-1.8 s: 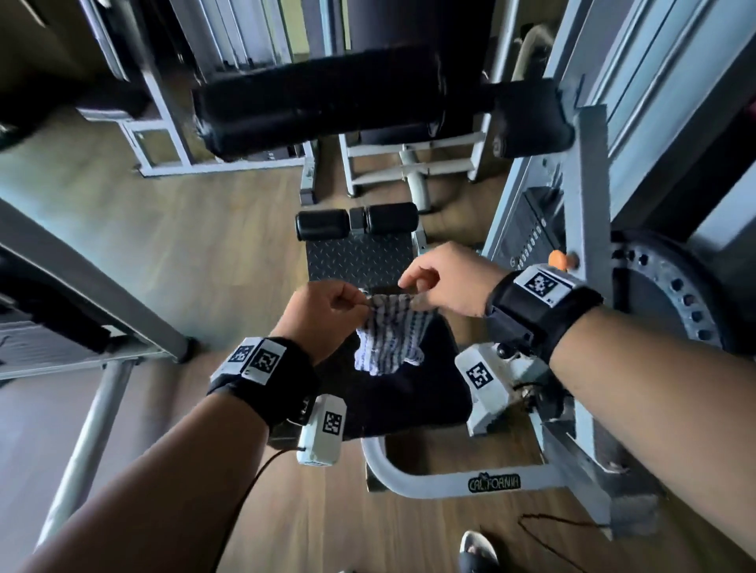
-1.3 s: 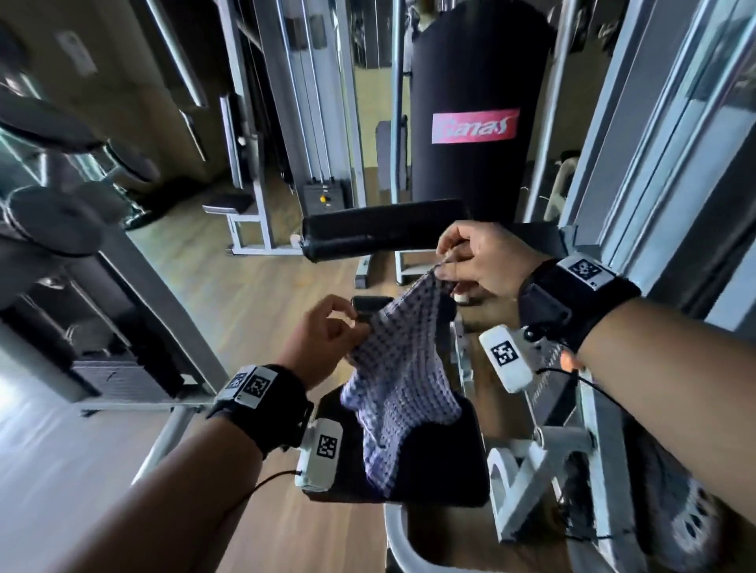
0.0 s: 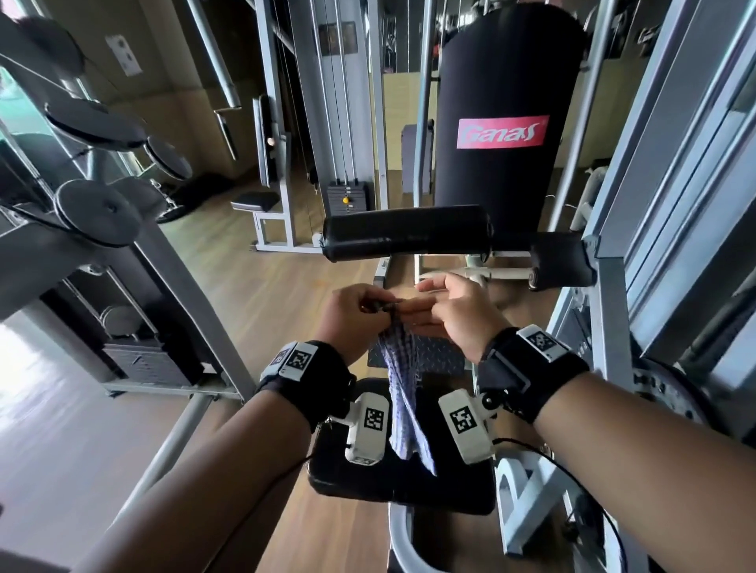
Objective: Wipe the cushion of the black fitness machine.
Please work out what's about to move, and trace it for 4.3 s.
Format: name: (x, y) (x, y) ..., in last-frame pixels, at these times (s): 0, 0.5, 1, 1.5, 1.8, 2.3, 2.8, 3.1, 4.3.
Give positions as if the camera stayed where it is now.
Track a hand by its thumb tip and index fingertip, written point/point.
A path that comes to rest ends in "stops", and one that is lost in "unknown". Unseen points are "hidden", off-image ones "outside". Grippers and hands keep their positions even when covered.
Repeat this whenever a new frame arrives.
purple checkered cloth: (404, 384) (374, 407) (383, 377) (377, 407) (372, 443) (378, 441) (356, 439) (449, 440) (353, 395)
left hand: (385, 317)/(395, 303) (361, 332)/(379, 327) (351, 327)/(357, 312) (347, 423)/(356, 420) (344, 478)/(350, 473) (329, 442)/(331, 427) (310, 472)/(310, 461) stops
right hand: (431, 311)/(416, 293) (394, 364)/(395, 360) (411, 323)/(408, 318) (415, 437)/(413, 431) (409, 474)/(407, 477) (393, 441)/(394, 422) (344, 462)/(348, 434) (434, 464)/(443, 439) (339, 413)/(349, 391)

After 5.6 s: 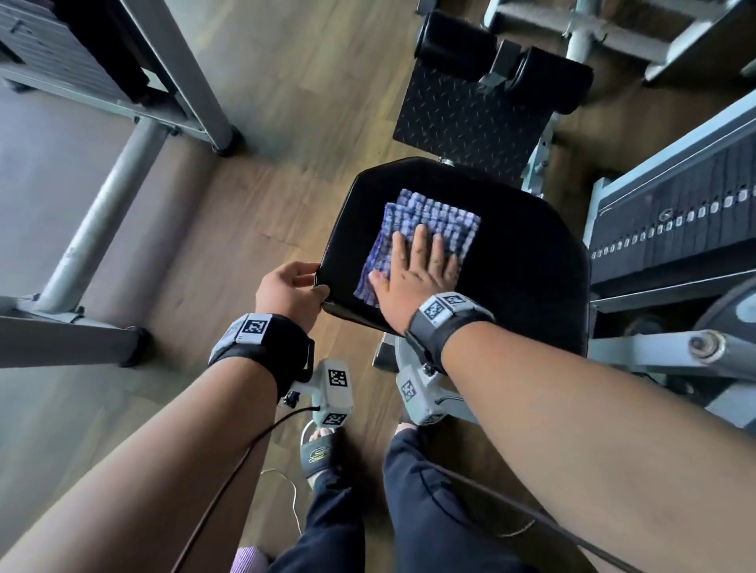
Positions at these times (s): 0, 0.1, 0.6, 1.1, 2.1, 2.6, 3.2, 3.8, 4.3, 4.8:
purple checkered cloth: (416, 239) (400, 244) (501, 283) (549, 302) (567, 321) (550, 237) (504, 205) (379, 197) (498, 229) (537, 284)
left hand: (326, 288)/(326, 271) (324, 289)/(325, 273) (324, 289)/(324, 276) (373, 285)/(373, 230) (424, 308)/(410, 236) (429, 309)/(415, 237) (328, 298)/(330, 267) (325, 298)/(328, 263) (323, 293)/(326, 260) (315, 290)/(326, 267)
right hand: (378, 273)/(401, 234) (361, 275)/(382, 236) (455, 303)/(480, 269) (515, 322)/(546, 292) (573, 316)/(594, 309) (520, 244)/(547, 216) (480, 216)/(493, 186) (357, 231)/(362, 193) (451, 249)/(472, 221) (503, 308)/(522, 276)

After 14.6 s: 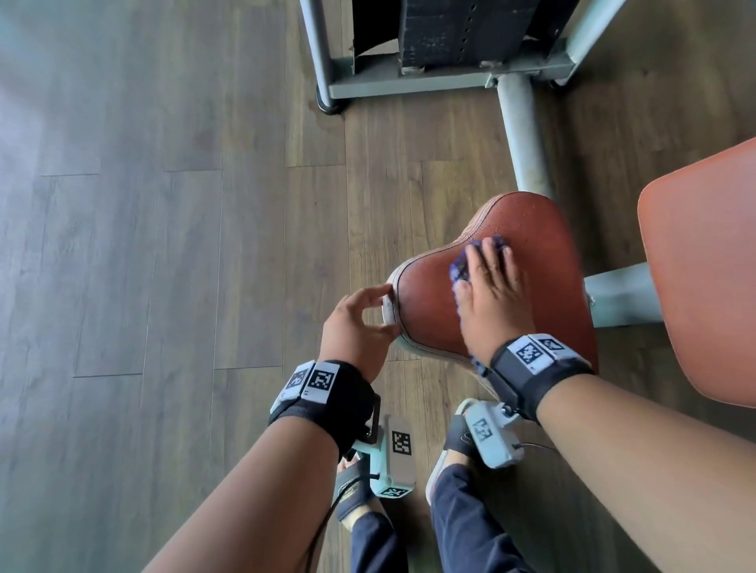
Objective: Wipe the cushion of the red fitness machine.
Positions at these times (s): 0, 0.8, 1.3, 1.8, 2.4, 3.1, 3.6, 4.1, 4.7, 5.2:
purple checkered cloth: (475, 272) (418, 282) (550, 315) (561, 376) (527, 264) (461, 233) (490, 235) (545, 291) (548, 270) (502, 239)
left hand: (399, 326)/(392, 286) (399, 324)/(391, 291) (449, 304)/(414, 252) (439, 304)/(414, 249) (439, 305)/(414, 250) (441, 308)/(417, 252) (408, 321)/(405, 267) (402, 319)/(397, 268) stops
right hand: (461, 282)/(466, 250) (408, 308)/(413, 269) (533, 316)/(551, 290) (570, 358)/(589, 339) (520, 260)/(542, 232) (446, 240)/(443, 211) (470, 247)/(480, 216) (536, 291)/(552, 267) (541, 269)/(553, 239) (494, 238)/(493, 215)

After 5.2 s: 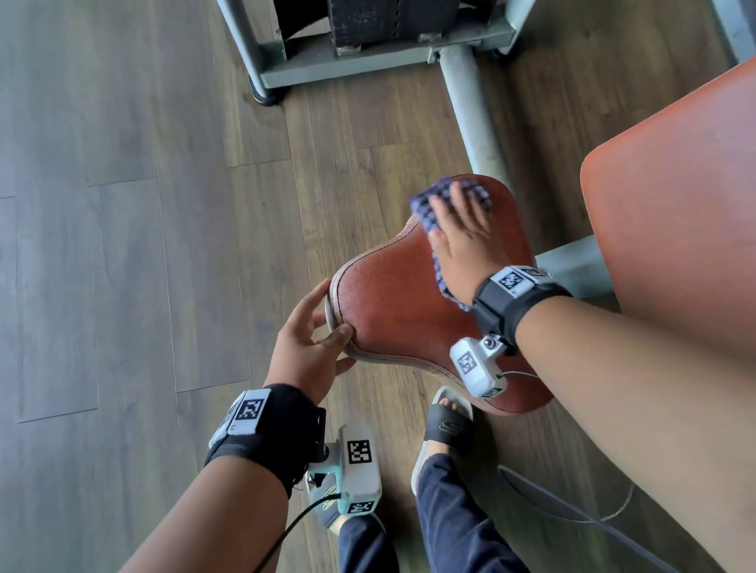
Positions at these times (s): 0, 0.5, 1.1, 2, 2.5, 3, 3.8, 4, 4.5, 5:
purple checkered cloth: (446, 227) (401, 217) (466, 210) (456, 209) (393, 264) (390, 255) (439, 289) (518, 309) (506, 323) (469, 284)
right hand: (436, 228)/(436, 202) (379, 238)/(381, 210) (437, 235)/(450, 207) (444, 217)/(451, 185) (394, 289)/(391, 247) (379, 285)/(379, 244) (432, 340)/(433, 291) (502, 326)/(522, 294) (485, 336)/(504, 303) (457, 307)/(461, 270)

